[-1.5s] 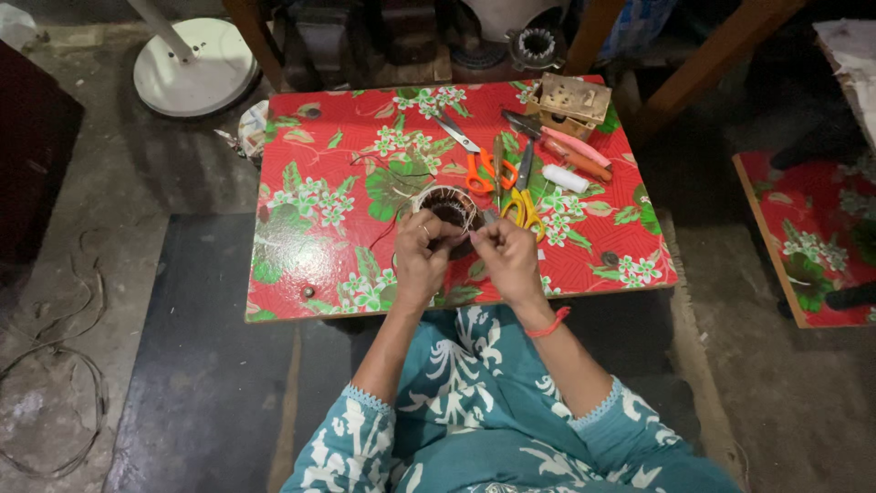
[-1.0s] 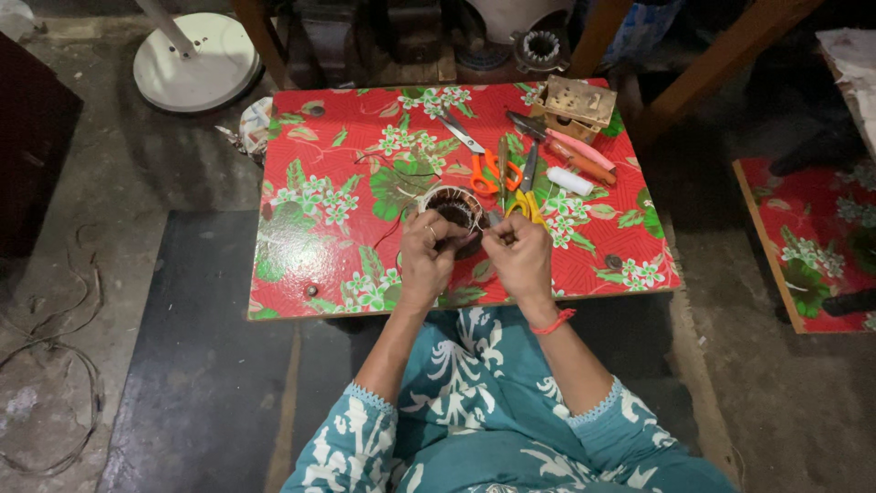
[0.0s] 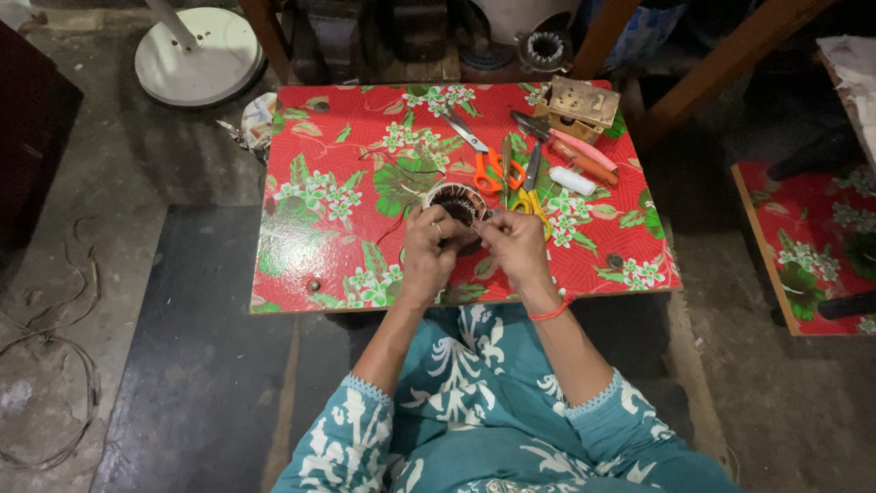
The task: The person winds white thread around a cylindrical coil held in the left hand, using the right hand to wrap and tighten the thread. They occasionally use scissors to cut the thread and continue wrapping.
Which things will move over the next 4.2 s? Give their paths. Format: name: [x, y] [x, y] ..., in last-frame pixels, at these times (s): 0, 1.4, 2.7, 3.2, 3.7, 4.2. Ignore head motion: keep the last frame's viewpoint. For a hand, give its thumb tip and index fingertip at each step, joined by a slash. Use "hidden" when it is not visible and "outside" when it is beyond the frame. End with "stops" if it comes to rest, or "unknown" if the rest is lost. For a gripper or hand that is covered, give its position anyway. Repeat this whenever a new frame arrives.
left hand: [462, 242]/[471, 236] [472, 241]/[469, 231] [466, 230]/[464, 226] [469, 233]/[466, 228] [466, 236]/[465, 229] [478, 252]/[467, 233]
right hand: [476, 223]/[480, 232] [488, 241]/[501, 222] [490, 246]/[500, 224] [481, 240]/[471, 225] [477, 235]/[487, 229] [473, 235]/[482, 229]

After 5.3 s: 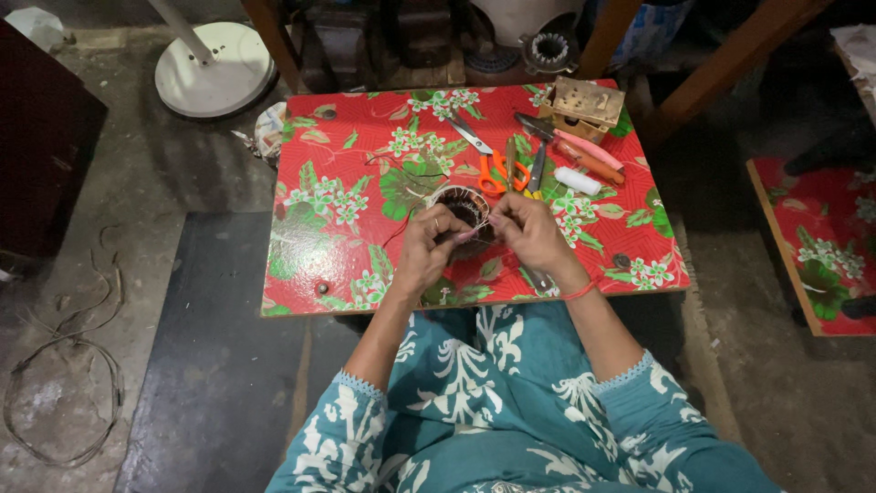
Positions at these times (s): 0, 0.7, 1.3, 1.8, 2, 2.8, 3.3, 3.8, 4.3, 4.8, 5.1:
orange-handled scissors: [490, 155] [490, 155] [490, 155] [483, 149] [483, 153] [548, 281] [544, 284] [522, 252] [513, 246] [533, 250] [626, 235]
right hand: [492, 217]/[496, 223] [536, 227]/[539, 235] [501, 162]/[501, 157] [491, 172]/[491, 164] [494, 173]/[499, 150] [591, 308]/[539, 301] [569, 308]/[526, 305] [539, 279]/[509, 274] [529, 274]/[508, 259] [535, 281]/[534, 273] [607, 263]/[637, 254]

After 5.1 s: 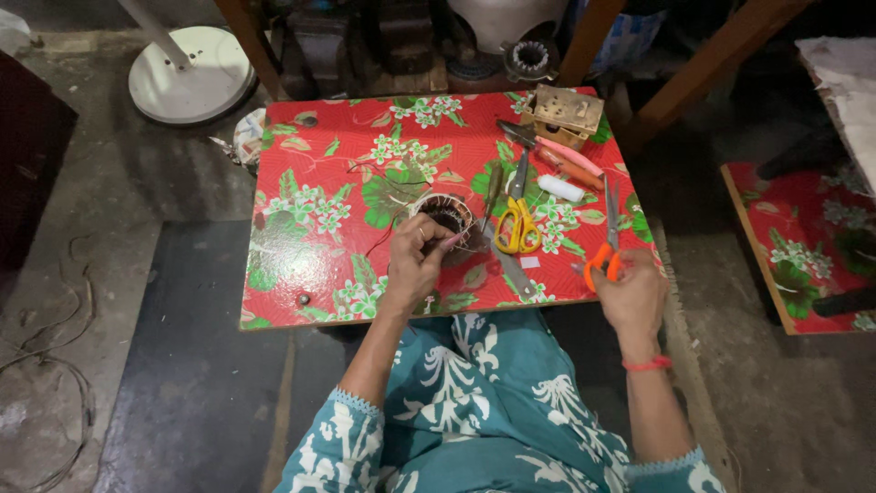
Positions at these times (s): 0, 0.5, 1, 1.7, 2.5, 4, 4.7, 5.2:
orange-handled scissors: [610, 241] [571, 249] stops
right hand: [592, 268]/[622, 257] [503, 251]/[514, 221] [468, 239]/[469, 232] [468, 235]/[473, 235] [461, 248]/[466, 245] [473, 223]/[474, 213] [462, 236]/[469, 229] [472, 233]/[468, 211]

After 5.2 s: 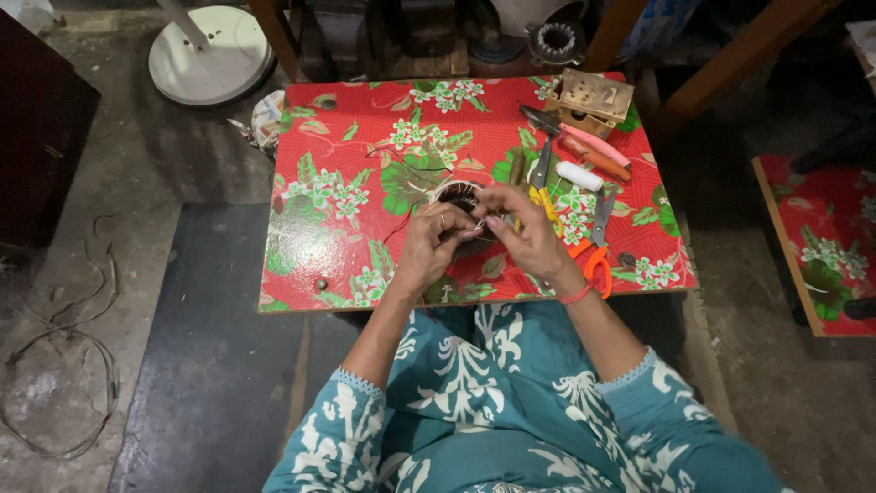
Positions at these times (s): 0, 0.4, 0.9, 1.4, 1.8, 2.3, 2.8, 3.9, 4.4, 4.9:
right hand: [488, 222]/[485, 198] [483, 231]/[493, 186] [488, 229]/[493, 188] [483, 235]/[497, 210] [481, 235]/[476, 221] [485, 227]/[485, 220] [490, 230]/[481, 225] [488, 235]/[481, 224] [488, 234]/[486, 225] [490, 232]/[489, 222]

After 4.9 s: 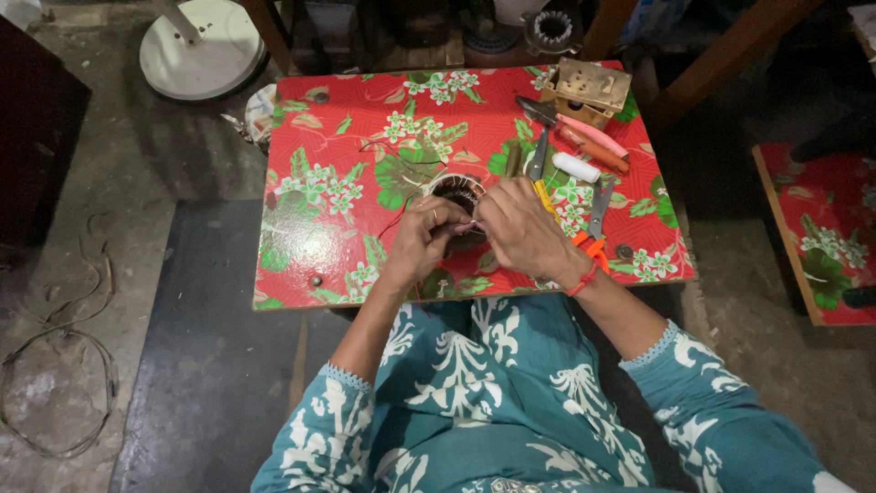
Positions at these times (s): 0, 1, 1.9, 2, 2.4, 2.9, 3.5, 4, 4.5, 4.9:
white thread strand: [474, 223] [472, 223] [471, 225] [470, 225] [471, 225] [474, 224] [479, 224] [493, 223] [475, 230] [479, 222]
right hand: [484, 226]/[483, 216] [480, 225]/[485, 217] [477, 229]/[480, 220] [478, 228]/[479, 220] [479, 230]/[480, 224] [477, 232]/[486, 227] [491, 225]/[493, 218] [527, 192]/[531, 188] [486, 234]/[494, 226] [486, 217]/[494, 215]

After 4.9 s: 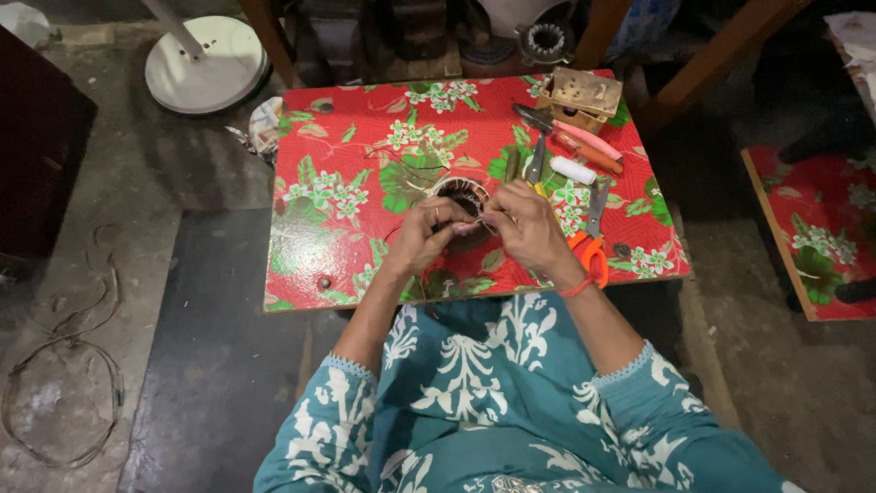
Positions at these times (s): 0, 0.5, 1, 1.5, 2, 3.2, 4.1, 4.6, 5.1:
white thread spool: [574, 170] [574, 170] [574, 170] [574, 170] [574, 170] [574, 170] [574, 170] [574, 170] [561, 210]
white thread strand: [479, 222] [479, 226] [478, 237] [475, 243] [473, 249] [516, 235] [487, 166] [477, 239] [502, 254]
right hand: [486, 216]/[494, 214] [490, 224]/[487, 232] [488, 247]/[485, 249] [487, 260]/[480, 251] [482, 261]/[475, 247] [588, 272]/[586, 258] [526, 84]/[526, 52] [415, 366]/[396, 332] [552, 210]/[549, 196]

